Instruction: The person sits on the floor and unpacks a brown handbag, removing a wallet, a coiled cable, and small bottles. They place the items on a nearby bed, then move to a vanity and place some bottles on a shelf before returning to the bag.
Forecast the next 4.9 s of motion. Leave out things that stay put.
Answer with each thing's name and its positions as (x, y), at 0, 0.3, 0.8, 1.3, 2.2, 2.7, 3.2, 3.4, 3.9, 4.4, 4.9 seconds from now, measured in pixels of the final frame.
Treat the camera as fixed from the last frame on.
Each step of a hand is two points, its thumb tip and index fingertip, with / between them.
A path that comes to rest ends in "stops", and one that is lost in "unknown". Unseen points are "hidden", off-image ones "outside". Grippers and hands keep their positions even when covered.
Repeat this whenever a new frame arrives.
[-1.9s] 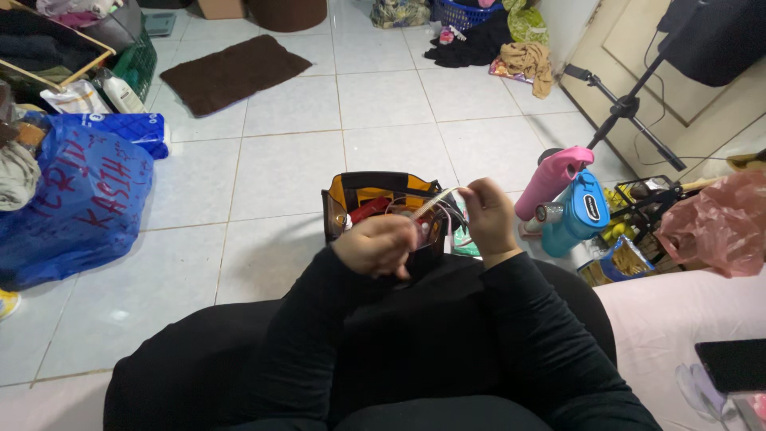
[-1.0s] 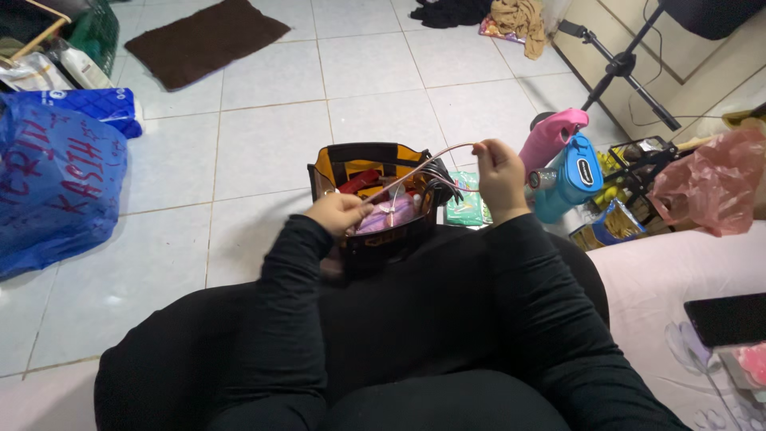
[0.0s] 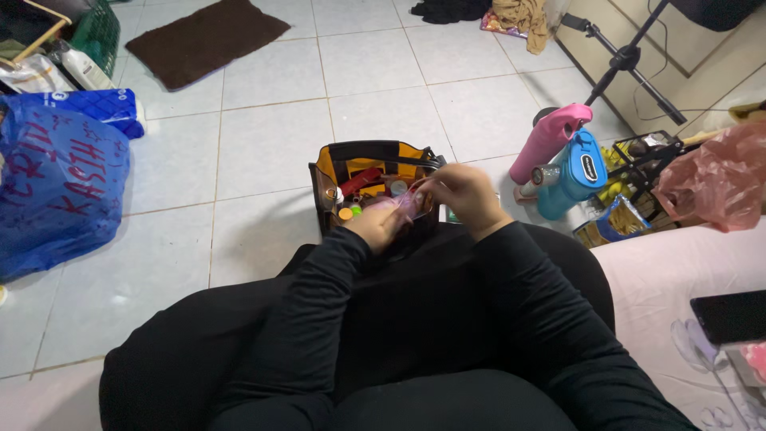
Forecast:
pink charging cable: (409, 196) (374, 170) (404, 200) (304, 174) (373, 208) (412, 215) outside outside outside outside outside
left hand: (402, 210)/(408, 216) (360, 180)/(367, 173) (387, 213)/(394, 237) (331, 173)/(310, 127) (361, 197)/(376, 197) (392, 202)/(385, 188) (481, 262)/(492, 251) (591, 329)/(600, 325) (650, 378)/(651, 375) (633, 360)/(636, 361) (607, 339)/(612, 340)
right hand: (426, 185)/(427, 184) (418, 200)/(411, 200) (419, 185)/(423, 185) (393, 235)/(390, 228) (407, 186)/(378, 188) (421, 203)/(414, 193) outside outside outside outside outside

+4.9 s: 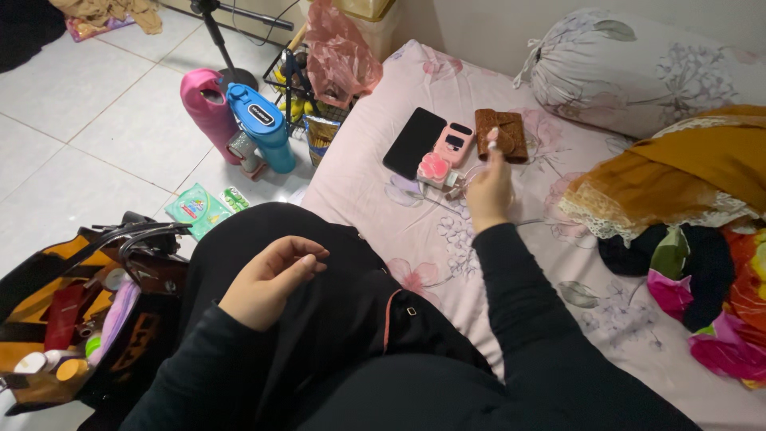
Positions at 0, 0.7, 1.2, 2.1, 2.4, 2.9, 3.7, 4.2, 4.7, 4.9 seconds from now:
pink charging cable: (476, 187) (500, 197) (493, 187) stops
brown handbag with black handles: (90, 317) (90, 317) (90, 317) (90, 317) (90, 317) (90, 317) (76, 313) (53, 311) (59, 304) (49, 306)
fluffy pink pouch: (119, 314) (119, 314) (119, 314) (119, 314) (119, 314) (98, 316) (114, 327) (102, 323) (107, 309) (81, 317)
left hand: (309, 262)/(321, 254) (282, 263)/(296, 255) (289, 283)/(303, 269) (10, 340)/outside (83, 352)/(79, 346) (115, 336)/(108, 327) (82, 364)/(80, 359) (105, 345)/(99, 335) (85, 341)/(95, 337) (44, 357)/(53, 354)
right hand: (486, 173)/(491, 156) (463, 176)/(459, 166) (448, 189)/(452, 176) (20, 283)/outside (33, 296)/(19, 282) (110, 311)/(106, 290) (139, 312)/(140, 304) (114, 314)/(122, 311) (132, 276)/(136, 270) (142, 267)/(145, 263)

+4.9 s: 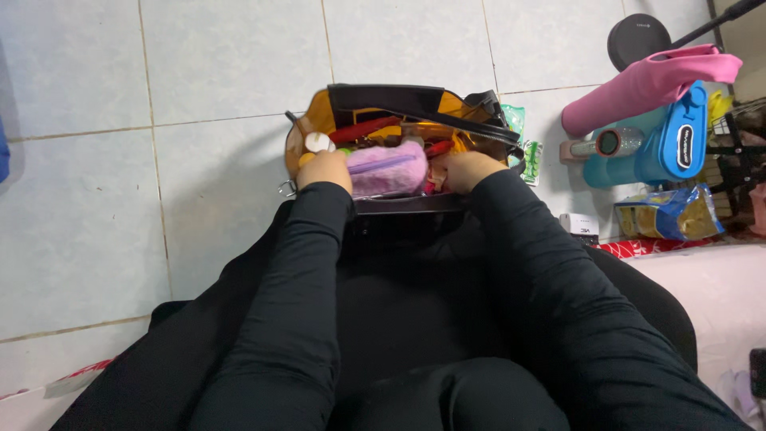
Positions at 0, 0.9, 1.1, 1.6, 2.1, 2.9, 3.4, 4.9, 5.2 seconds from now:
brown handbag with black handles: (397, 153) (393, 166) (394, 175) (387, 164) (390, 162) stops
fluffy pink pouch: (385, 169) (380, 192) (390, 206) (386, 202) (382, 202) (387, 190) (345, 175) stops
rose-gold wristwatch: (419, 146) (419, 146) (419, 146) hidden hidden hidden (577, 276) (739, 335) (744, 332)
left hand: (338, 161)/(339, 159) (331, 184)/(330, 182) (354, 205)/(347, 203) (365, 208)/(354, 205) (368, 209)/(354, 206) (363, 193)/(358, 188) (543, 278)/(556, 240) (680, 430)/(675, 419) (685, 426)/(682, 414)
right hand: (449, 185)/(448, 177) (452, 196)/(449, 193) (429, 177)/(435, 156) (397, 158)/(399, 146) (385, 166)/(393, 129) (420, 153)/(420, 155) (612, 274)/(626, 238) (735, 330)/(765, 334) (738, 342)/(762, 338)

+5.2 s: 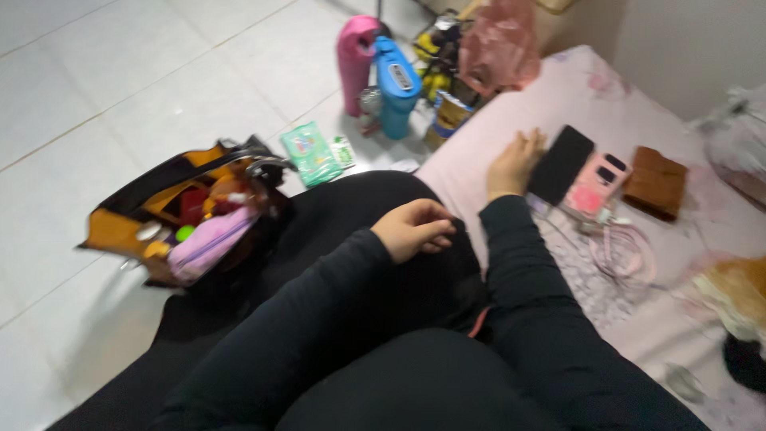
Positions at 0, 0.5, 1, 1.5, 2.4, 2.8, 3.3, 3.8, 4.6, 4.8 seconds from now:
brown handbag with black handles: (186, 218) (186, 218) (186, 218) (186, 218) (186, 218) (216, 203) (216, 202) (214, 201) (250, 212) (238, 207)
fluffy pink pouch: (211, 243) (211, 243) (245, 221) (246, 224) (263, 236) (267, 234) (260, 231) (255, 232) (264, 239) (262, 237)
left hand: (446, 223)/(451, 218) (184, 200)/(176, 194) (195, 238)/(185, 215) (231, 229)/(224, 212) (213, 237)/(202, 218) (236, 252)/(214, 228) (221, 250)/(201, 234) (212, 248)/(191, 240) (222, 259)/(203, 241) (224, 259)/(204, 240)
right hand: (512, 146)/(520, 131) (342, 67)/(336, 28) (192, 198)/(189, 193) (250, 232)/(244, 229) (239, 215)/(220, 213) (247, 172)/(244, 171) (249, 164)/(250, 165) (255, 181)/(254, 178) (260, 184)/(264, 185) (245, 185)/(246, 180)

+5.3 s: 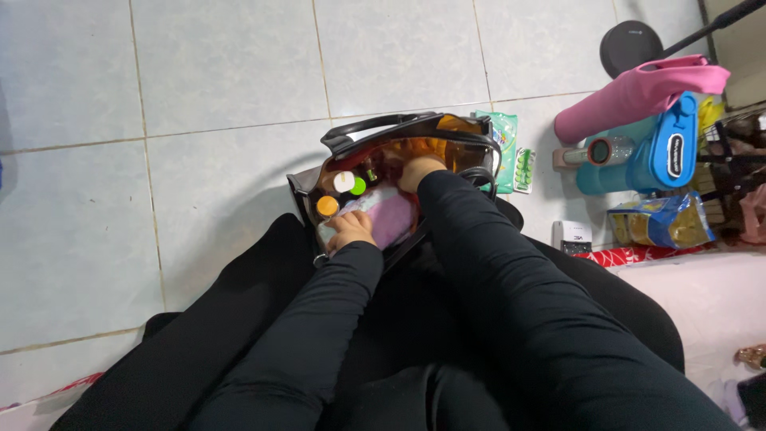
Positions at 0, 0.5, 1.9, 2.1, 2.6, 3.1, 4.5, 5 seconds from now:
fluffy pink pouch: (381, 217) (385, 217) (389, 208) (389, 209) (385, 211) (378, 217) (398, 209) (403, 215)
pink tissue packet: hidden hidden (523, 112) (514, 134) (511, 146) stops
left hand: (357, 242)/(352, 208) (356, 238)/(354, 204) (371, 230)/(357, 202) (370, 227)/(357, 203) (369, 231)/(358, 207) (364, 232)/(360, 205) (375, 233)/(366, 203) (380, 236)/(369, 206)
right hand: (403, 182)/(410, 177) (405, 177)/(406, 178) (528, 147)/(529, 146) (530, 138)/(531, 138) (401, 183)/(398, 179) (383, 162)/(381, 150) (541, 174)/(551, 161) (541, 164)/(547, 146)

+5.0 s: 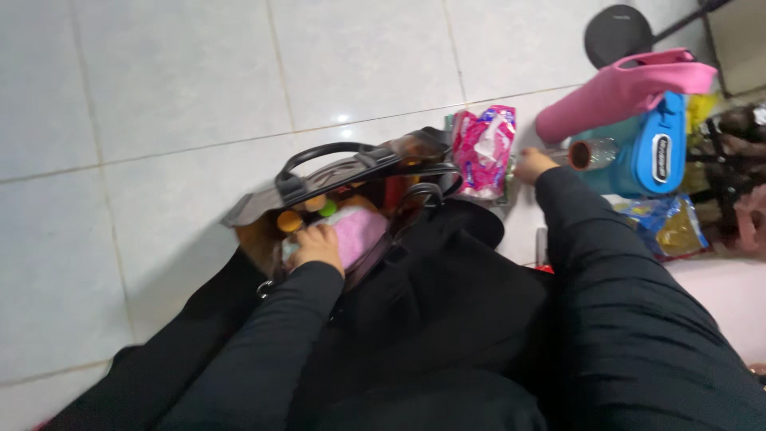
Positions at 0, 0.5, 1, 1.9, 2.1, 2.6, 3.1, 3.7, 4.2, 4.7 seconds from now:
brown handbag with black handles: (341, 210) (341, 210) (341, 210) (325, 215) (325, 213) (331, 217) (347, 218) (330, 215) (284, 237) (298, 232)
fluffy pink pouch: (349, 235) (333, 231) (284, 263) (276, 265) (269, 269) (262, 275) stops
left hand: (329, 255)/(317, 223) (328, 234)/(325, 217) (257, 199)/(259, 192) (260, 225)/(244, 224) (261, 247)/(261, 229) (250, 145)/(249, 130) (316, 170)/(294, 146) (275, 169)/(254, 143) (263, 168)/(272, 160) (286, 181)/(296, 174)
right hand: (513, 170)/(520, 148) (348, 191)/(346, 183) (311, 268)/(300, 227) (318, 259)/(337, 229) (319, 259)/(324, 252) (424, 250)/(429, 225) (386, 262)/(394, 251) (353, 274)/(375, 276) (371, 205)/(364, 198) (360, 305)/(355, 290)

